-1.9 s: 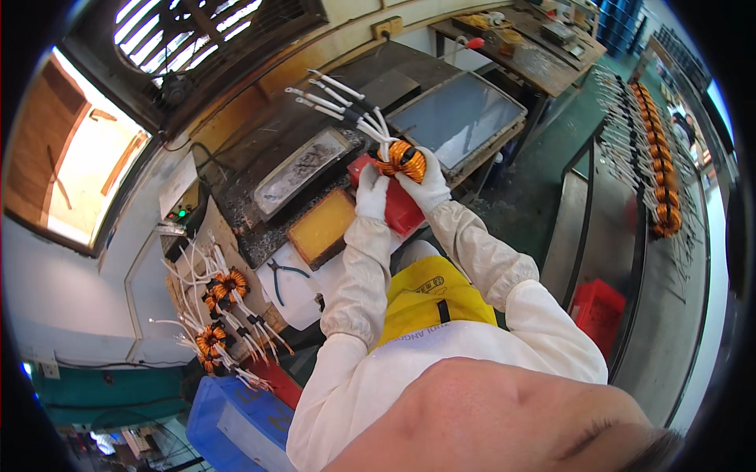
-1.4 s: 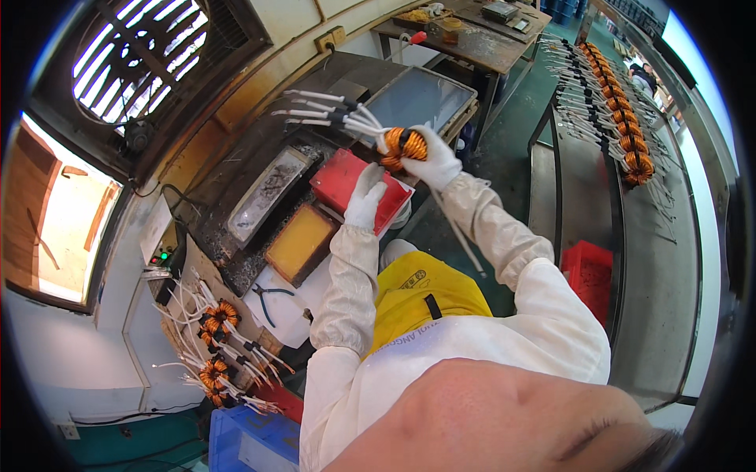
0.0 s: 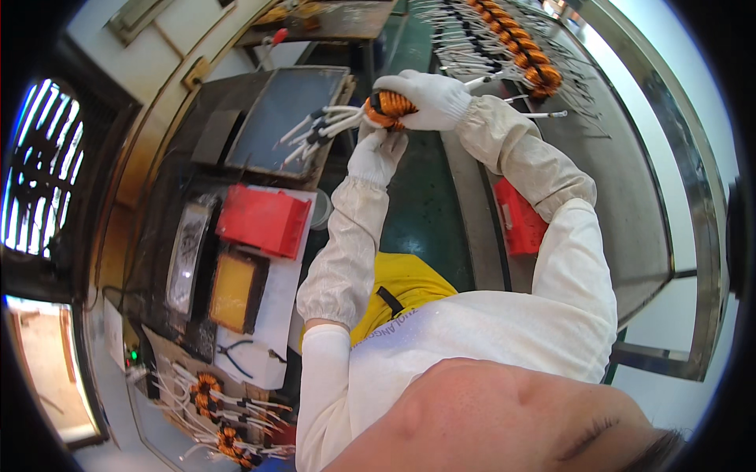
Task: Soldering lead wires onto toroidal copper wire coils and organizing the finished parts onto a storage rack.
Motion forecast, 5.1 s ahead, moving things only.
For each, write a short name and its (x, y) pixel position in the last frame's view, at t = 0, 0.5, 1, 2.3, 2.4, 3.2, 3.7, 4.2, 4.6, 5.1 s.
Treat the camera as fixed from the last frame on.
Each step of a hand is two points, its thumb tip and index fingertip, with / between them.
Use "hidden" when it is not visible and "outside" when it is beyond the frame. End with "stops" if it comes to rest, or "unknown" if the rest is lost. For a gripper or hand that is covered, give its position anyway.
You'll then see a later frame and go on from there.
toroidal copper coil with white leads: (389, 109) (552, 106) (569, 116) (552, 110) stops
left hand: (378, 137)/(373, 124) (485, 156)/(493, 146) (470, 175)/(478, 173) (323, 257)/(330, 241) (312, 275)/(319, 262) (294, 363)/(293, 355) (309, 381)/(305, 372) (268, 375)/(264, 370) (215, 392)/(216, 406) (224, 376)/(219, 380)
right hand: (407, 118)/(381, 87) (528, 121)/(518, 92) (568, 128)/(564, 105) (524, 114)/(538, 102) (516, 123)/(524, 112) (336, 273)/(331, 278) (340, 256)/(334, 259) (337, 262)/(333, 264) stops

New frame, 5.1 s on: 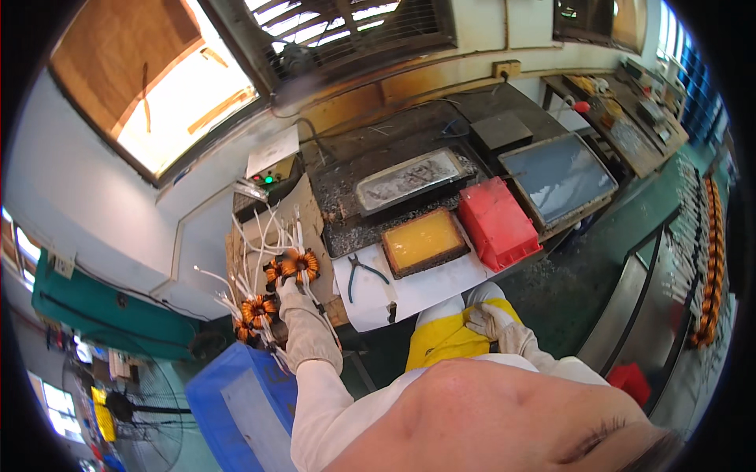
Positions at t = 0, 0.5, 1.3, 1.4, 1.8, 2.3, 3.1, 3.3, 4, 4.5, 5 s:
toroidal copper coil with white leads: (302, 264) (302, 264) (302, 264) (302, 264) (280, 285) (281, 279) (344, 364) (361, 380) (484, 298) (497, 218) (512, 212)
left hand: (284, 279)/(274, 276) (286, 285)/(273, 282) (293, 292)/(291, 300) (291, 293)/(288, 300) (297, 286)/(302, 290) (303, 290)/(308, 290) (352, 364)/(351, 356) (371, 376)/(368, 364) (430, 308)/(414, 281) (447, 228)/(454, 200) (452, 227)/(456, 206)
right hand: (475, 304)/(469, 305) (377, 317)/(371, 316) (363, 275)/(354, 274) (361, 272)/(353, 272) (359, 244)/(350, 246) (441, 294)/(432, 297) (458, 307)/(438, 301) (444, 309)/(427, 300) (494, 241)/(491, 220) (529, 207)/(532, 190) (521, 249)/(514, 241)

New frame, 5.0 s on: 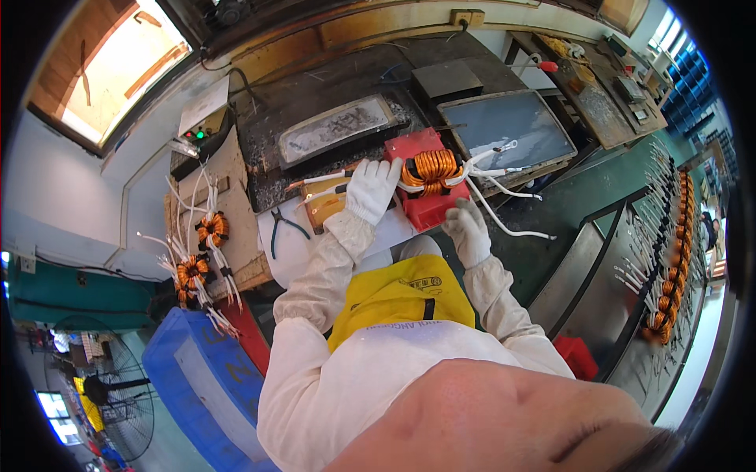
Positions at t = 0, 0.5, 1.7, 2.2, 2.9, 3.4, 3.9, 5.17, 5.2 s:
toroidal copper coil with white leads: (432, 172) (423, 173) (420, 173) (421, 172) (421, 170) (416, 172) (433, 168) stops
left hand: (391, 180)/(396, 159) (381, 189)/(379, 173) (387, 178)/(385, 171) (389, 176)/(384, 174) (397, 172)/(386, 171) (388, 178)/(384, 174) (403, 171)/(398, 169) (398, 176)/(395, 172) (398, 176)/(395, 172)
right hand: (467, 210)/(462, 201) (421, 148)/(424, 138) (427, 144)/(430, 143) (427, 144)/(430, 143) (434, 181)/(417, 148) (431, 180)/(410, 151) (448, 175)/(431, 144) (440, 171)/(418, 146) (440, 171)/(418, 146)

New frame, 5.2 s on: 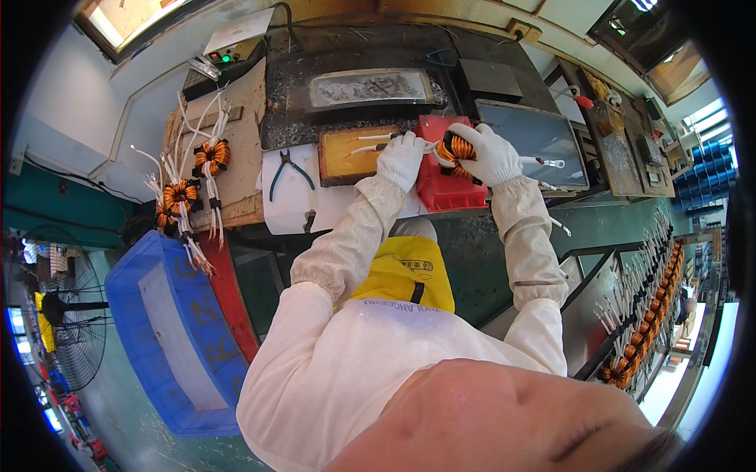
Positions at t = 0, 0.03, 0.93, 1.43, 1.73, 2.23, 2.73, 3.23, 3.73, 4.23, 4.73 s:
toroidal copper coil with white leads: (458, 152) (458, 152) (462, 154) (465, 150) (462, 141) (457, 127) (456, 125) (455, 126) (454, 125) stops
left hand: (422, 152)/(420, 148) (422, 152)/(420, 148) (424, 150)/(423, 146) (434, 141)/(431, 137) (434, 129)/(431, 125) (434, 113)/(431, 111) stops
right hand: (467, 160)/(455, 130) (467, 160)/(455, 130) (469, 165)/(462, 132) (470, 163)/(471, 129) (467, 155)/(470, 120) (460, 138)/(466, 106) (459, 134)/(466, 105) (459, 136)/(466, 105) (458, 134)/(465, 105) (457, 133)/(463, 103) (456, 130)/(460, 101)

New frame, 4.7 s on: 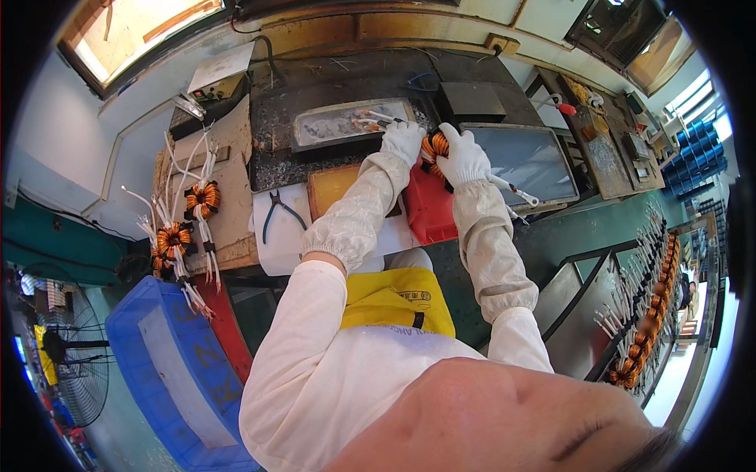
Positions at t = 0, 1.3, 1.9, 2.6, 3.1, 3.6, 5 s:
toroidal copper coil with white leads: (436, 150) (433, 145) (407, 139) (432, 146) (434, 145) (433, 144) (437, 150)
left hand: (421, 138)/(418, 136) (416, 136)/(415, 137) (402, 140)/(400, 136) (417, 138)/(415, 137) (419, 138)/(416, 136) (418, 137)/(414, 137) (302, 256)/(300, 241)
right hand: (443, 160)/(444, 129) (439, 156)/(440, 129) (425, 155)/(430, 132) (441, 157)/(443, 130) (441, 157)/(444, 131) (441, 156)/(442, 127) (428, 157)/(448, 137)

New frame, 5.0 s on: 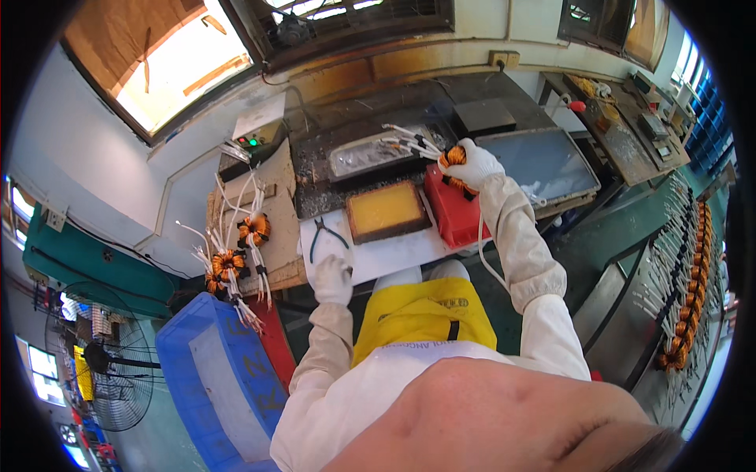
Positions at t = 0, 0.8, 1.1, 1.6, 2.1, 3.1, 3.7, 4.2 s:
toroidal copper coil with white leads: (456, 163) (480, 174) stops
right hand: (448, 169)/(465, 151) (474, 182)/(495, 165) unknown

